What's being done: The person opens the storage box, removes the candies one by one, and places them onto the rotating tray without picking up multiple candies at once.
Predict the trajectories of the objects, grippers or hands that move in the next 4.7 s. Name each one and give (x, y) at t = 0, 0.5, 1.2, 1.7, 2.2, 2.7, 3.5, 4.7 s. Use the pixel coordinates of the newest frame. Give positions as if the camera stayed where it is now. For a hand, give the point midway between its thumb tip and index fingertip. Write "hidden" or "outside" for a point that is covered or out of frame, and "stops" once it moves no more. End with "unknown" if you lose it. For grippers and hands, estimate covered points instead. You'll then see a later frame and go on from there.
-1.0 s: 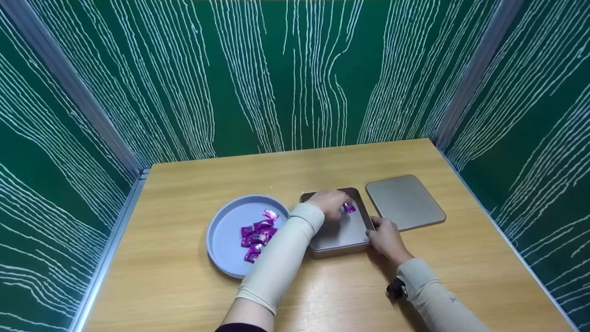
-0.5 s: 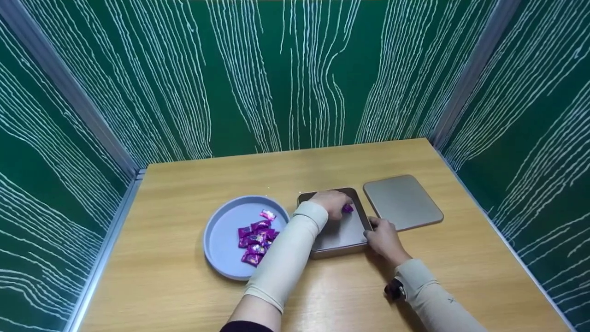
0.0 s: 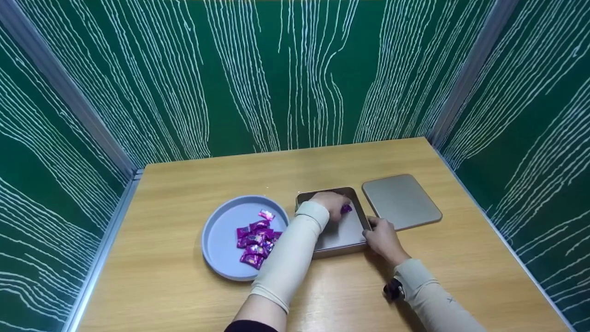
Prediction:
purple wrapped candy: (346, 209) (344, 214) (336, 229) (333, 233) (334, 229) (325, 218) (284, 208) (239, 232)
left hand: (356, 211) (350, 215) (343, 225) (338, 229) (340, 227) (332, 220) (293, 211) (245, 233)

